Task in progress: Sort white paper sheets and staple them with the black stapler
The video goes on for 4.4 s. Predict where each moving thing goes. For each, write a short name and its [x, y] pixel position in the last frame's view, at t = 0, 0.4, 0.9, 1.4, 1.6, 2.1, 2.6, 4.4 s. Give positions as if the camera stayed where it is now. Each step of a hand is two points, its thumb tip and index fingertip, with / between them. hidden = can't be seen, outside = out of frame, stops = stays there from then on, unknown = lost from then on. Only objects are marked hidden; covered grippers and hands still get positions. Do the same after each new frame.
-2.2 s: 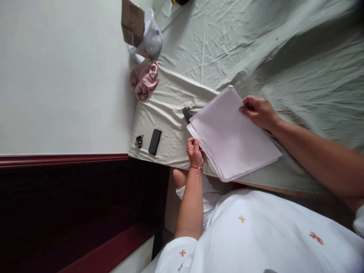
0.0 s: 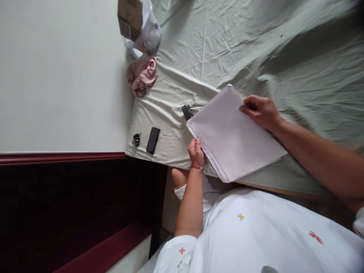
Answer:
stack of white paper sheets: [234, 136] [233, 134] [233, 137] [234, 137] [233, 134] [231, 137] [231, 138] [240, 144]
left hand: [198, 138]/[199, 147] [197, 137]/[199, 147] [197, 137]/[199, 145] [198, 138]/[199, 147] [198, 137]/[199, 147] [198, 137]/[199, 146] [198, 138]/[200, 146] [189, 122]/[192, 127]

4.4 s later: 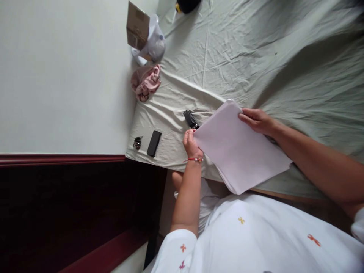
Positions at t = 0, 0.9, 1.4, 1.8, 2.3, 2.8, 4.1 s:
stack of white paper sheets: [239, 148] [241, 149] [242, 149] [238, 146] [234, 150] [230, 150] [227, 147]
left hand: [191, 126]/[193, 131] [197, 125]/[197, 134] [193, 125]/[196, 134] [194, 130]/[194, 139] [198, 134]/[194, 137] [197, 127]/[192, 130] [194, 129]/[191, 131]
right hand: [235, 116]/[244, 122] [235, 117]/[243, 123] [235, 116]/[241, 123] [236, 116]/[241, 120] [237, 120]/[231, 120] stops

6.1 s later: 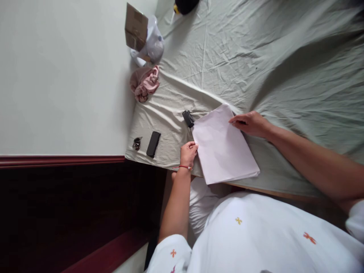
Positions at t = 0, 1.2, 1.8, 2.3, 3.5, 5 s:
stack of white paper sheets: [224, 147] [224, 146] [225, 147] [231, 136] [232, 145] [232, 146]
right hand: [234, 124]/[229, 124] [233, 123]/[228, 123] [233, 124]/[228, 123] [240, 112]/[235, 111] [235, 119]/[243, 121] [236, 118]/[238, 116]

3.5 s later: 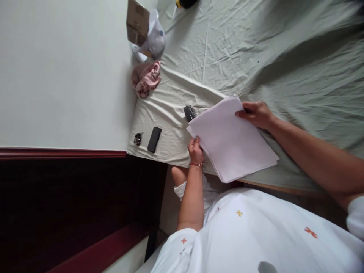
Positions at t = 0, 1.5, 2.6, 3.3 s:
stack of white paper sheets: [232, 140] [232, 141] [230, 146] [204, 126]
left hand: [198, 134]/[200, 134] [198, 137]/[199, 132] [195, 135]/[197, 132] [176, 134]/[176, 128]
right hand: [236, 114]/[244, 116] [237, 113]/[239, 111] [232, 118]/[232, 112] [233, 115]/[231, 105]

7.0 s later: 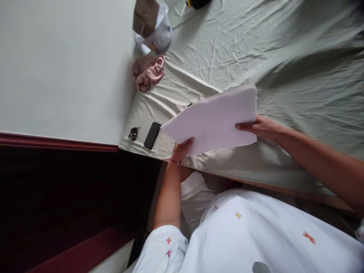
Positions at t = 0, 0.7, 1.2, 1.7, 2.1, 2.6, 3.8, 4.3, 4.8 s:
stack of white paper sheets: [215, 123] [236, 145] [234, 128] [232, 138] [232, 137] [231, 140] [231, 149] [232, 149] [230, 145]
left hand: [193, 138]/[190, 132] [208, 143]/[205, 141] [202, 139]/[208, 143] [207, 144]/[209, 148] [209, 144]/[210, 151] [208, 143]/[208, 150] [198, 125]/[194, 128] [196, 124]/[193, 126] [197, 122]/[192, 124]
right hand: [235, 128]/[235, 126] [247, 137]/[253, 136] [246, 133]/[247, 134] [249, 134]/[253, 141] [250, 136]/[257, 143] [247, 139]/[252, 143] [241, 140]/[245, 142] [243, 139]/[246, 140] [241, 136]/[243, 137]

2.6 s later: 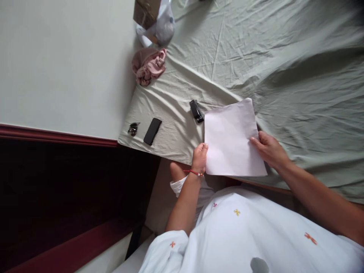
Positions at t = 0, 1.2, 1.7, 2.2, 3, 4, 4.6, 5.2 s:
stack of white paper sheets: [233, 140] [232, 149] [233, 148] [231, 144] [230, 141] [231, 138] [229, 134] [224, 134]
left hand: [210, 142]/[209, 149] [199, 123]/[196, 126] [198, 121]/[194, 124] [199, 120]/[194, 122] [191, 125]/[190, 112] [195, 126]/[198, 113] [205, 139]/[206, 142] [201, 139]/[201, 143]
right hand: [249, 138]/[254, 144] [243, 140]/[247, 142] [245, 139]/[248, 140] [244, 136]/[245, 137] [244, 136]/[246, 139] [243, 135]/[246, 140] [244, 135]/[245, 137] [245, 132]/[251, 138]

